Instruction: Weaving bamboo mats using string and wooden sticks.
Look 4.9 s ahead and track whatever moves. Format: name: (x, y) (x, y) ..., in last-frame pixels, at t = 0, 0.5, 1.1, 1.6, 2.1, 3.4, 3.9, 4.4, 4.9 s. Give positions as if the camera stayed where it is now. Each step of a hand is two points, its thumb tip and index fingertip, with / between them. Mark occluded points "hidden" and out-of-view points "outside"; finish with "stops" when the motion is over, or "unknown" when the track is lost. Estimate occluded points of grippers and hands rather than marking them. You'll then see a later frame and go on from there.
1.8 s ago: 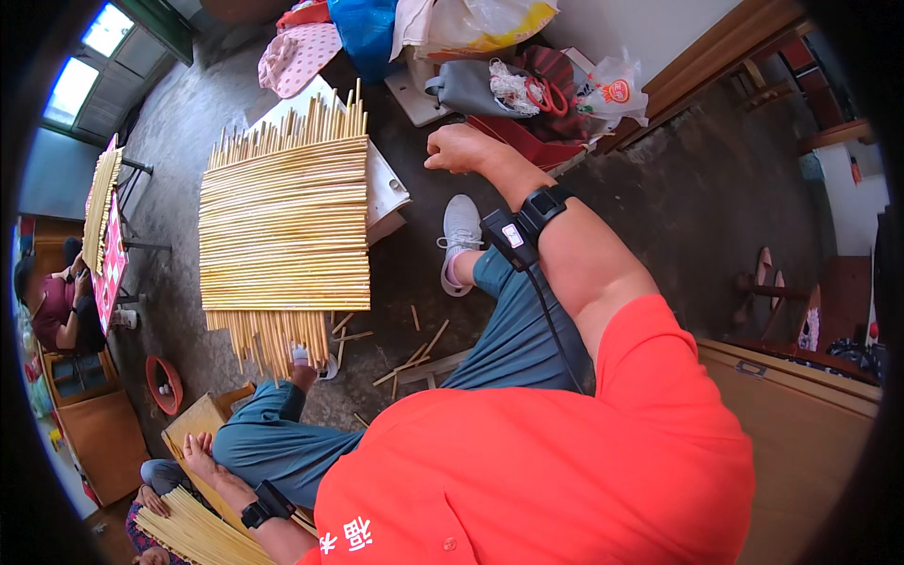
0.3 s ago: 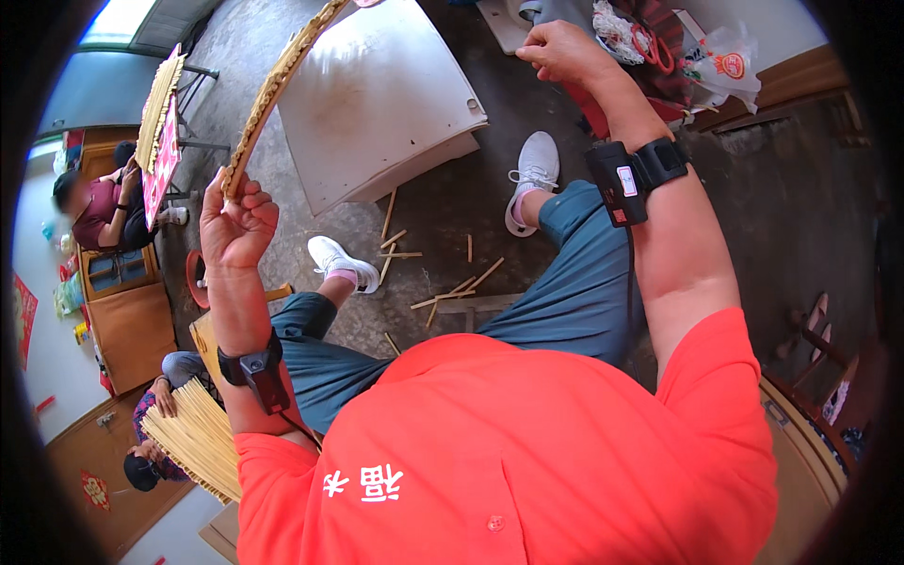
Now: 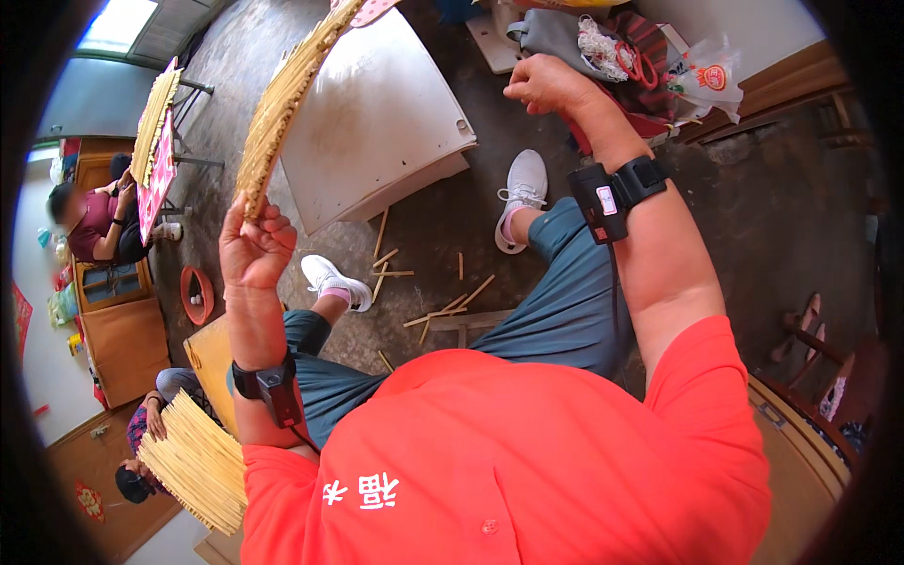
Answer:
bamboo stick mat: (285, 99) (343, 153) stops
left hand: (241, 197)/(260, 196) (390, 229)/(400, 235) (380, 253)/(390, 254) (239, 287)/(240, 278) (206, 347)/(198, 345) (316, 312)/(331, 276) (280, 313)/(304, 299) (310, 214)/(342, 196) (381, 194)/(392, 197)
right hand: (502, 90)/(515, 96) (510, 123)/(520, 121) (681, 40)/(677, 42) (631, 82)/(642, 73) (616, 44)/(619, 47) (275, 163)/(277, 174) (282, 334)/(278, 312) (354, 158)/(354, 174) (395, 144)/(396, 159)

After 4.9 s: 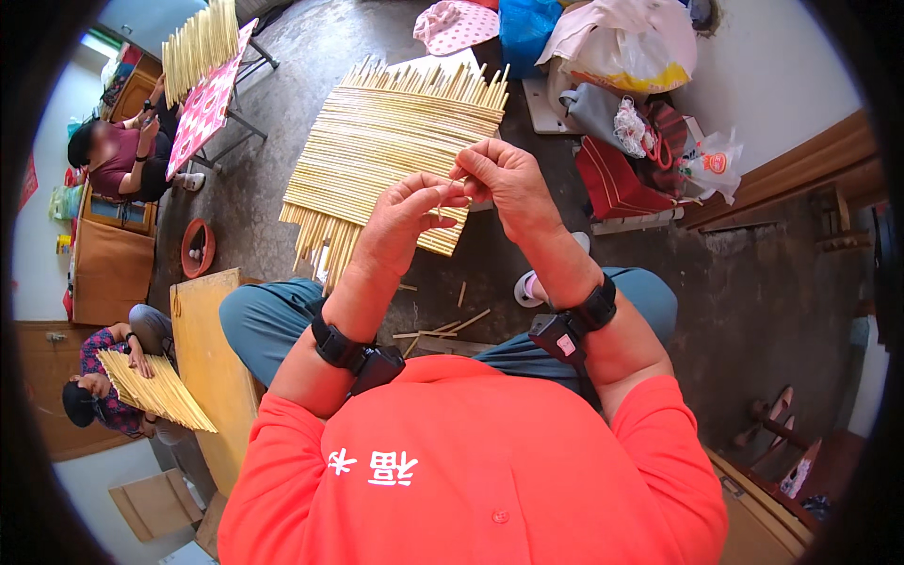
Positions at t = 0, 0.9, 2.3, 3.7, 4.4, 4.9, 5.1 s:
tangled bundle of white string: (631, 127) (631, 127) (637, 121) (285, 212) (237, 282) (238, 297) (234, 300)
left hand: (442, 185)/(449, 191) (440, 200)/(444, 202) (341, 269)/(348, 260) (290, 237)/(292, 136) (219, 252)/(236, 213) (221, 262)/(250, 230) (218, 262)/(240, 239)
right hand: (466, 150)/(462, 163) (461, 162)/(458, 176) (647, 105)/(651, 112) (312, 162)/(316, 169) (239, 232)/(240, 222) (235, 214)/(239, 222) (240, 206)/(239, 213)

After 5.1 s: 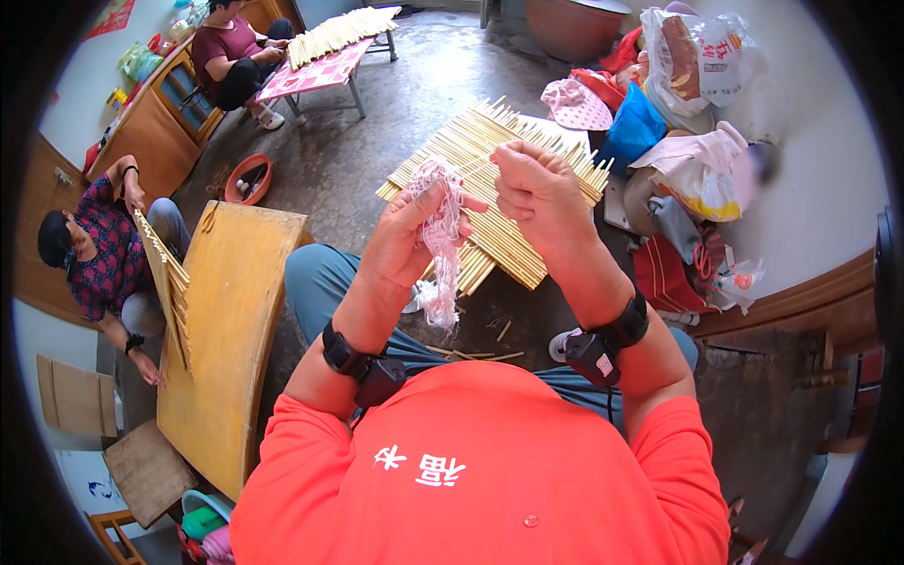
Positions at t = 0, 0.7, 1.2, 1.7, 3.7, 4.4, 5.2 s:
tangled bundle of white string: (441, 223) (477, 199) (446, 199) (308, 171) (419, 115) (379, 141) (583, 66)
left hand: (432, 183)/(459, 178) (468, 202)/(475, 172) (423, 166)/(429, 177) (299, 144)/(301, 151) (415, 88)/(410, 85) (342, 129)/(341, 127) (603, 44)/(601, 48)
right hand: (507, 154)/(499, 159) (557, 118)/(554, 130) (640, 90)/(640, 106) (752, 153)/(751, 159) (426, 177)/(422, 163) (672, 154)/(662, 158) (506, 271)/(505, 269)

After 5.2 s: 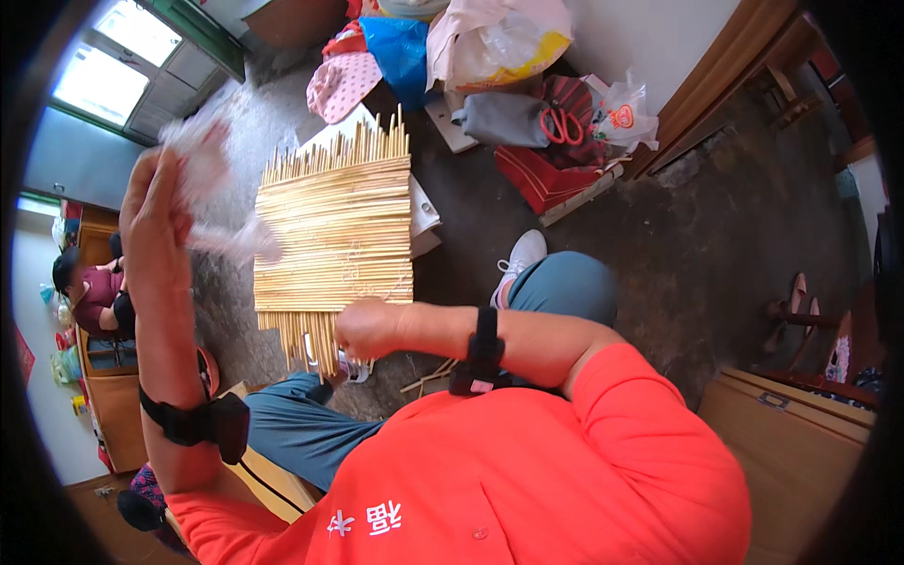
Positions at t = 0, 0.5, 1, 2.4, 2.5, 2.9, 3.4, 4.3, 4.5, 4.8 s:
tangled bundle of white string: (202, 167) (547, 73) (278, 87) (317, 220) (316, 218) (354, 46) outside (528, 128) stops
left hand: (166, 161)/(175, 158) (541, 47)/(530, 41) (264, 82)/(268, 84) (236, 344)/(245, 343) (234, 345)/(243, 344) (238, 346)/(245, 344) (244, 355)/(252, 354) (259, 387)/(270, 381) (252, 402)/(264, 396) (253, 409)/(263, 396)
right hand: (352, 351)/(354, 344) (366, 304)/(363, 302) (378, 329)/(386, 320) (341, 239)/(345, 226) (343, 228)/(347, 224) outside outside (290, 381)/(289, 373) (283, 407)/(282, 404) (263, 411)/(270, 410)

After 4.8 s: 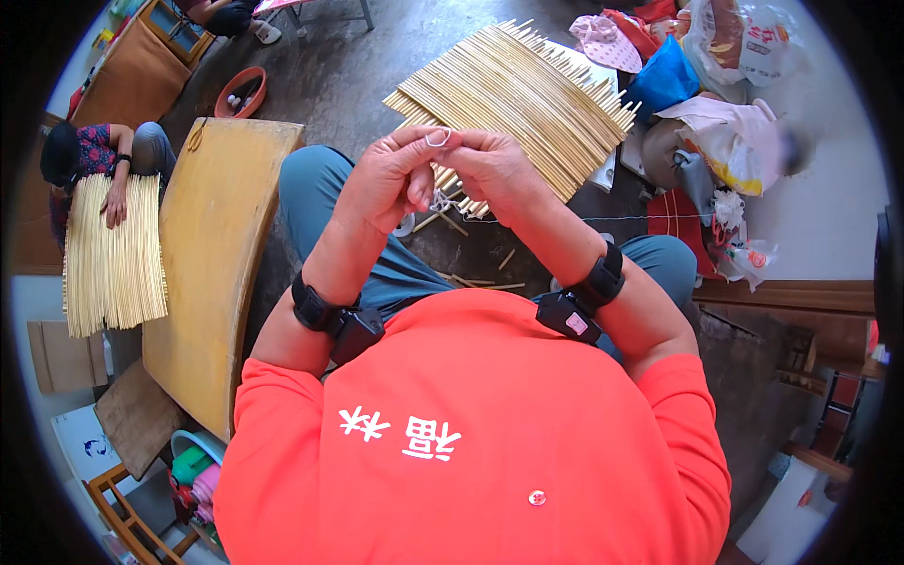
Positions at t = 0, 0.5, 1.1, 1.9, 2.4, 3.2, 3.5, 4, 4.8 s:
left hand: (433, 134)/(454, 136) (281, 136)/(298, 146) (221, 188)/(228, 200) (482, 170)/(488, 182) (478, 165)/(489, 174) (483, 195)/(499, 169) (487, 198)/(496, 161) (486, 210)/(494, 164) (480, 206)/(485, 176)
right hand: (442, 147)/(440, 154) (544, 157)/(554, 170) (612, 113)/(617, 127) (485, 191)/(480, 193) (510, 191)/(509, 203) (510, 201)/(495, 197) (504, 199)/(490, 197) (498, 187)/(496, 190) (531, 171)/(530, 175)

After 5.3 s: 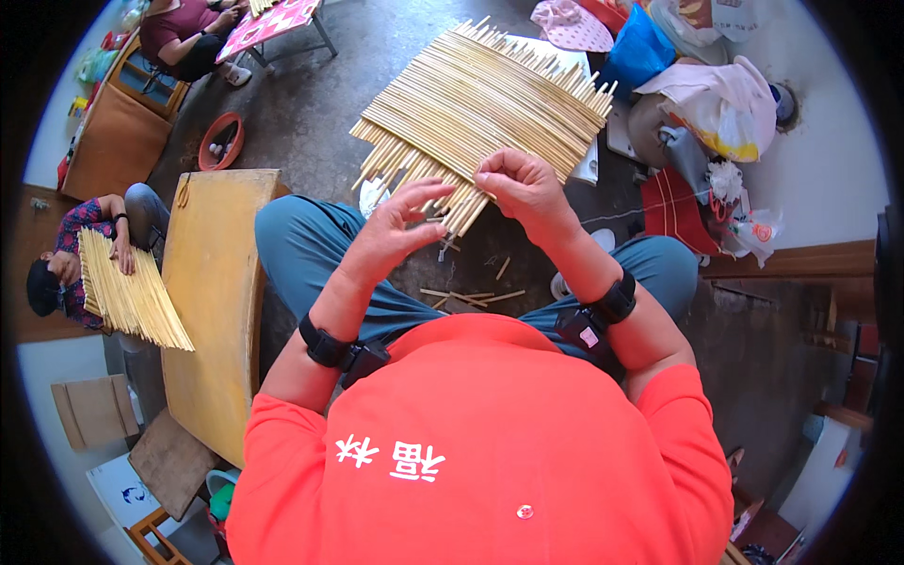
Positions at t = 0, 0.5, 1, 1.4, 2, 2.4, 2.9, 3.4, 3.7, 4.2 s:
left hand: (443, 221)/(452, 187) (452, 162)/(459, 156) (467, 173)/(468, 175) (467, 175)/(467, 175) (446, 173)/(445, 174) (439, 173)/(439, 171) (448, 175)/(446, 176) (468, 142)/(468, 137) (464, 142)/(464, 136) (428, 126)/(431, 123)
right hand: (480, 176)/(481, 178) (463, 181)/(465, 183) (475, 173)/(473, 165) (474, 167)/(478, 171) (483, 153)/(470, 152) (467, 172)/(457, 173) (466, 170)/(463, 164) (485, 134)/(492, 139) (480, 129)/(487, 139) (470, 140)/(465, 133)

